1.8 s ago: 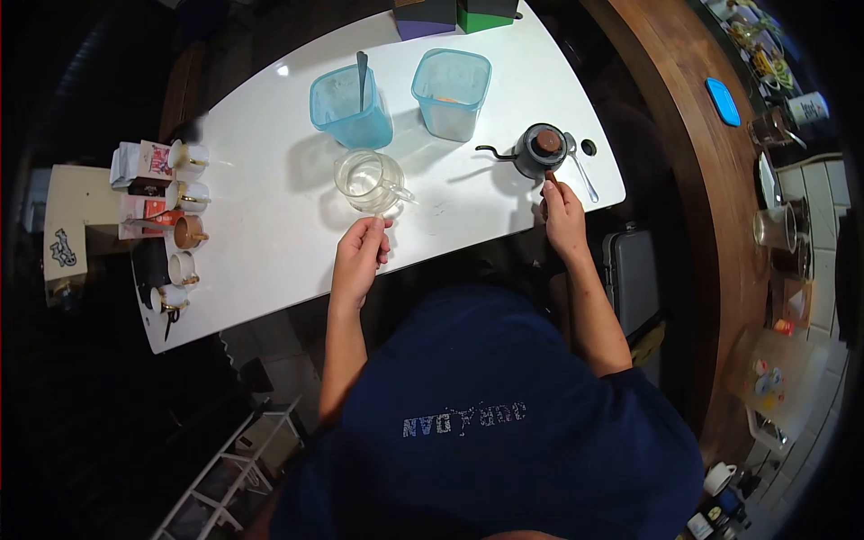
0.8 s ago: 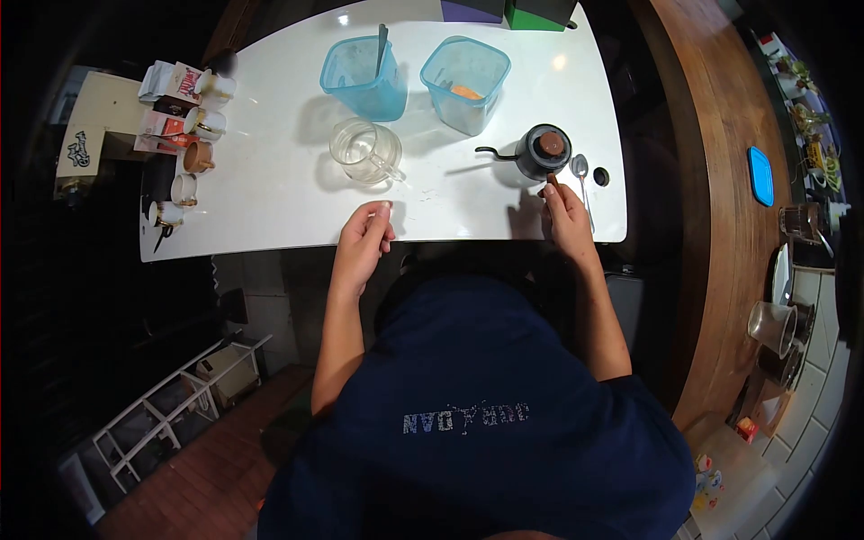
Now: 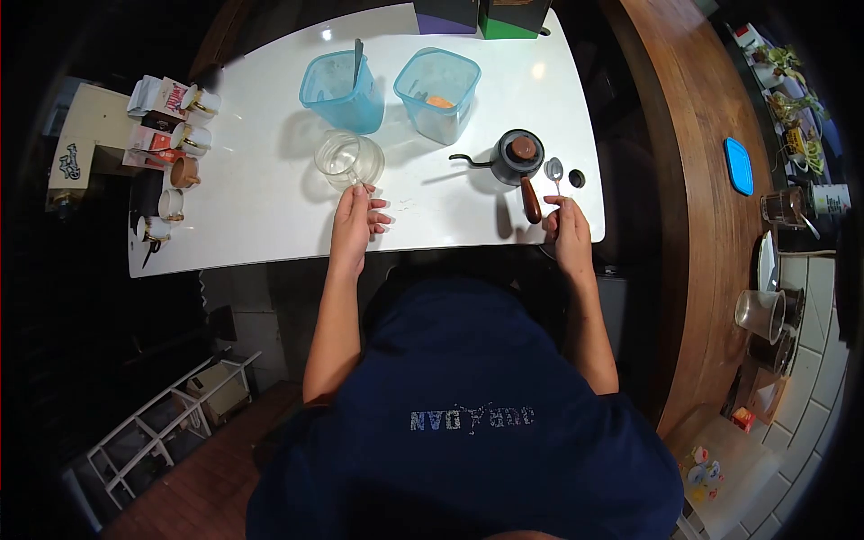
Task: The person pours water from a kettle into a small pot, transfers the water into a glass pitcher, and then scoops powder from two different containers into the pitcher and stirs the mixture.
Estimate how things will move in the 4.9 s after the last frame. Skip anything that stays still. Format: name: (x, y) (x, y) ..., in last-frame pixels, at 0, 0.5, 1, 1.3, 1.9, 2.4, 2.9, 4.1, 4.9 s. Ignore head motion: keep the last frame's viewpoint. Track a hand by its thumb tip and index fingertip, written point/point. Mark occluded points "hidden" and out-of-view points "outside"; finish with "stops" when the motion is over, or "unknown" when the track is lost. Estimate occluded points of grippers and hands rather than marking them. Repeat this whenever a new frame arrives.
blue plastic container with blue powder: (342, 92) (342, 92) (342, 92) (342, 92) (342, 92) (342, 92) (342, 92) (319, 104) (315, 92)
large metal spoon: (358, 65) (358, 65) (358, 65) (358, 65) (358, 65) (358, 65) (358, 65) (317, 97) (318, 100)
left hand: (360, 182)/(375, 187) (359, 193)/(372, 203) (215, 335)/(239, 320) (141, 438)/(138, 424) (96, 362)/(97, 356) (147, 316)/(141, 294) (277, 132)/(286, 123) (314, 134)/(308, 78) (298, 126)/(294, 79)
right hand: (565, 199)/(545, 199) (559, 187)/(540, 192) (541, 179)/(540, 177) (458, 185)/(463, 182) (368, 208)/(381, 201) (357, 190)/(368, 182) (353, 62)/(377, 40) (322, 92)/(323, 87) (320, 90)/(326, 87)

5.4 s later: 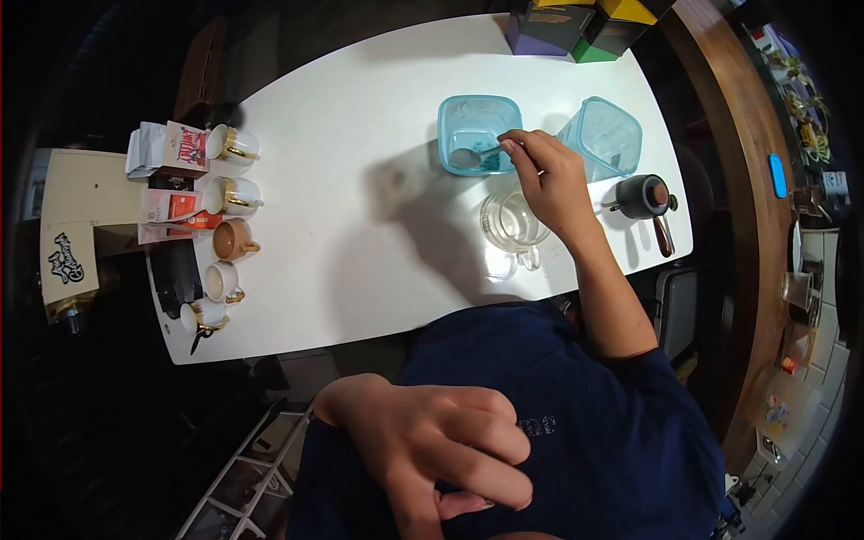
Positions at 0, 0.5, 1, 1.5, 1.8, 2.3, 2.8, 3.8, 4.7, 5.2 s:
blue plastic container with blue powder: (479, 134) (479, 134) (479, 134) (479, 134) (479, 134) (480, 159) (484, 161) (476, 137) stops
large metal spoon: (486, 151) (486, 155) (489, 157) (487, 159) (490, 164) (493, 170) (496, 167) (582, 155) (638, 211) (644, 150)
left hand: (493, 482)/outside (479, 499)/outside (488, 492)/outside (463, 338)/(433, 329) (428, 176)/(421, 151) (482, 199)/(461, 128) (479, 197)/(456, 125) (493, 180)/(460, 121) (463, 231)/(432, 183) (521, 278)/(514, 262)
right hand: (511, 143)/(509, 137) (510, 148)/(507, 142) (511, 152)/(508, 145) (513, 154)/(510, 147) (515, 165)/(513, 157) (516, 175)/(515, 165) (525, 163)/(522, 155) (680, 185)/(658, 172) (711, 281)/(699, 257) (679, 152)/(677, 145)

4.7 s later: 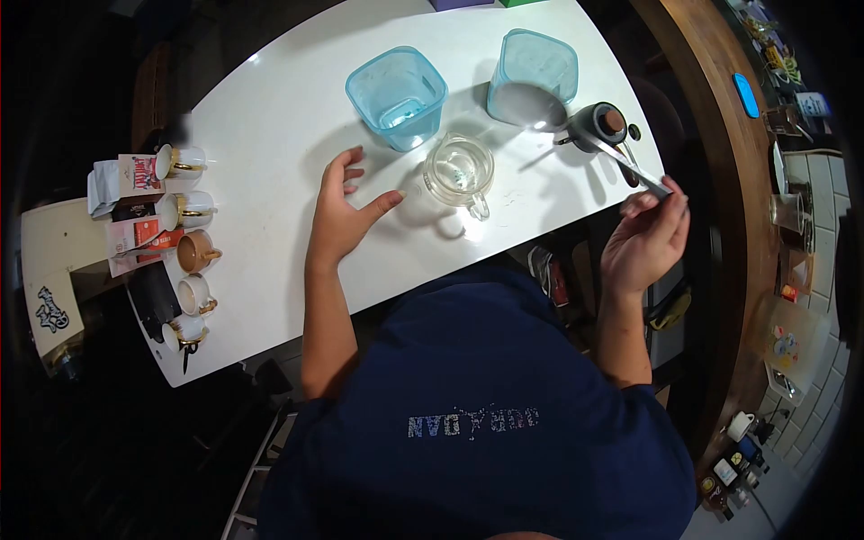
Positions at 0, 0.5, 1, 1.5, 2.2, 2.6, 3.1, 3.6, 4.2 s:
large metal spoon: (583, 135) (577, 70) (547, 76) (554, 73) (561, 124) (601, 77) (548, 82) (559, 74) (578, 108)
left hand: (397, 191)/(360, 150) (470, 229)/(462, 214) (482, 210)/(490, 210) (468, 211)/(472, 224) (462, 199)/(466, 218) (456, 214)/(458, 230) (458, 220)/(462, 234) (456, 212)/(459, 228) (460, 202)/(462, 219)
right hand: (683, 198)/(663, 174) (616, 63)/(612, 57) (561, 54)/(561, 54) (596, 41)/(591, 47) (668, 142)/(644, 128) (676, 103)/(661, 89) (570, 64)/(570, 60) (609, 52)/(600, 55) (682, 131)/(657, 118)

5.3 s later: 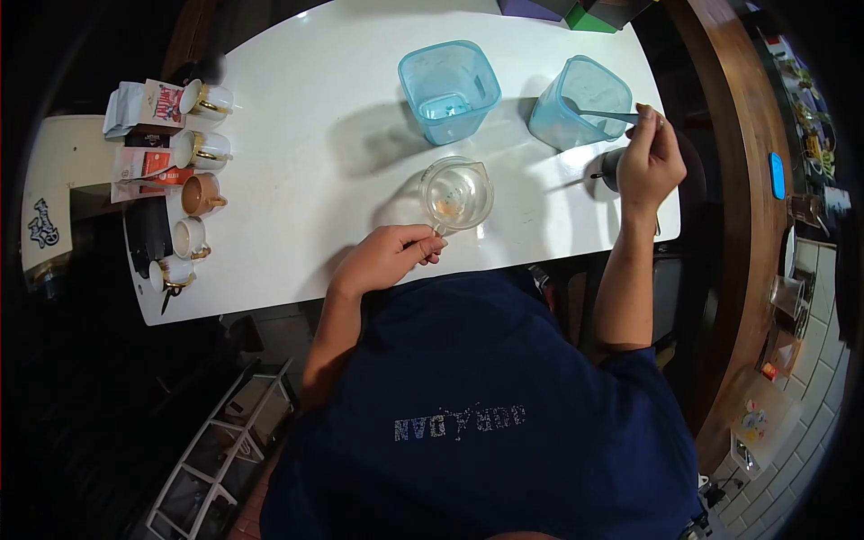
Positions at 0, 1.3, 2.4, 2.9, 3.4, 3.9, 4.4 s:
glass pitcher: (456, 194) (494, 188) (520, 199) (506, 189) (503, 189) (521, 197) (525, 200)
black gooseneck kettle: (612, 170) (612, 170) (642, 177) (639, 179) (659, 199) (651, 208) (648, 208)
large metal spoon: (601, 113) (623, 127) stops
left hand: (439, 239)/(438, 250) (464, 222)/(457, 237) (505, 241)/(509, 253) (487, 226)/(484, 243) (484, 226)/(480, 242) (505, 231)/(499, 246) (517, 237)/(505, 248)
right hand: (649, 109)/(641, 103) (655, 276)/(650, 271) (643, 199)/(630, 214) (645, 199)/(631, 212) (664, 226)/(646, 239) (656, 238)/(636, 245) (651, 241)/(632, 241)

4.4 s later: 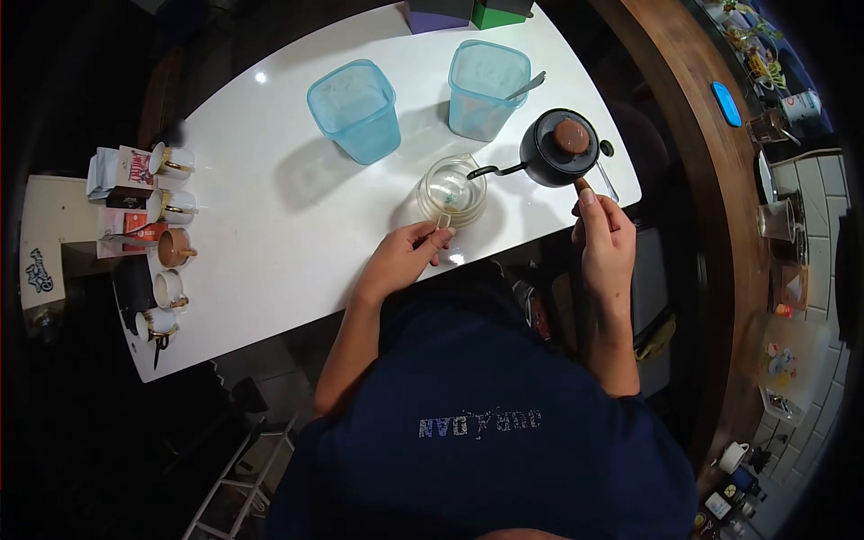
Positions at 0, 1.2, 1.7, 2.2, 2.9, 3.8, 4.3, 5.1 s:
black gooseneck kettle: (559, 147) (557, 140) (563, 136) (552, 135) (567, 155) (563, 147) (559, 146) (575, 138)
left hand: (450, 229)/(445, 245) (446, 222)/(448, 243) (443, 221)/(446, 241) (443, 219)/(444, 240) (442, 220)/(446, 235) (437, 219)/(438, 238) (437, 216)/(436, 237) (438, 220)/(436, 228)
right hand: (586, 188)/(570, 198) (581, 176)/(564, 183) (586, 169)/(569, 180) (580, 167)/(564, 181) (596, 190)/(577, 196) (595, 182)/(576, 189) (592, 190)/(574, 193) (605, 183)/(589, 179)

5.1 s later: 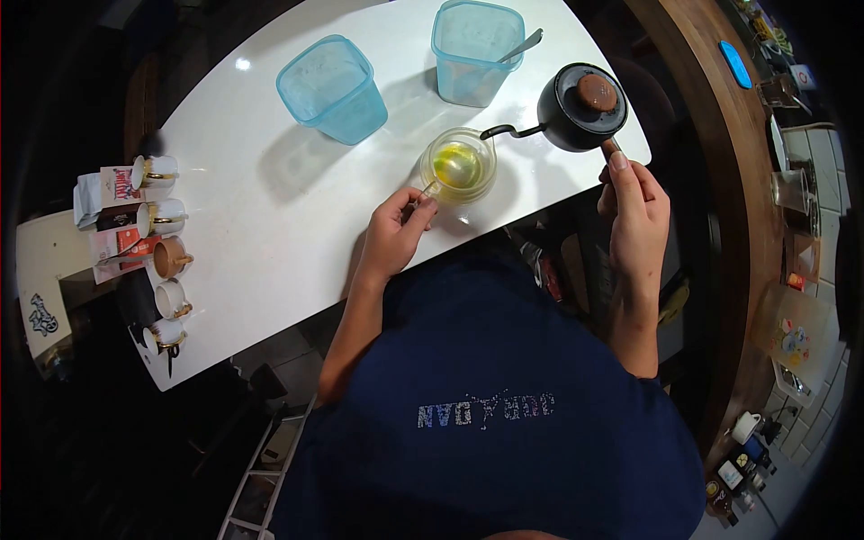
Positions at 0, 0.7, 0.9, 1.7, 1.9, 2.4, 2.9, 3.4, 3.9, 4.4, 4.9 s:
glass pitcher: (458, 166) (460, 165) (459, 165) (453, 157) (451, 169) (436, 175) (451, 190) (449, 176) (444, 178) (454, 174) (468, 170)
black gooseneck kettle: (582, 107) (566, 97) (564, 97) (557, 106) (560, 106) (555, 105) (555, 108) (553, 117) (570, 129) (563, 123) (560, 118)
left hand: (433, 199)/(432, 207) (431, 198)/(427, 201) (432, 194)/(434, 203) (422, 194)/(428, 212) (412, 199)/(418, 217) (407, 206)/(412, 227) (415, 212)/(421, 233) (416, 203)/(425, 224) (410, 203)/(416, 229) (419, 197)/(423, 224) (432, 191)/(433, 219)
right hand: (616, 153)/(597, 148) (600, 141)/(584, 151) (599, 141)/(581, 151) (594, 155)/(575, 160) (597, 156)/(578, 163) (592, 155)/(574, 161) (592, 160)/(573, 162) (596, 158)/(573, 157) (595, 157)/(578, 163) (588, 149)/(571, 159) (605, 144)/(572, 150)

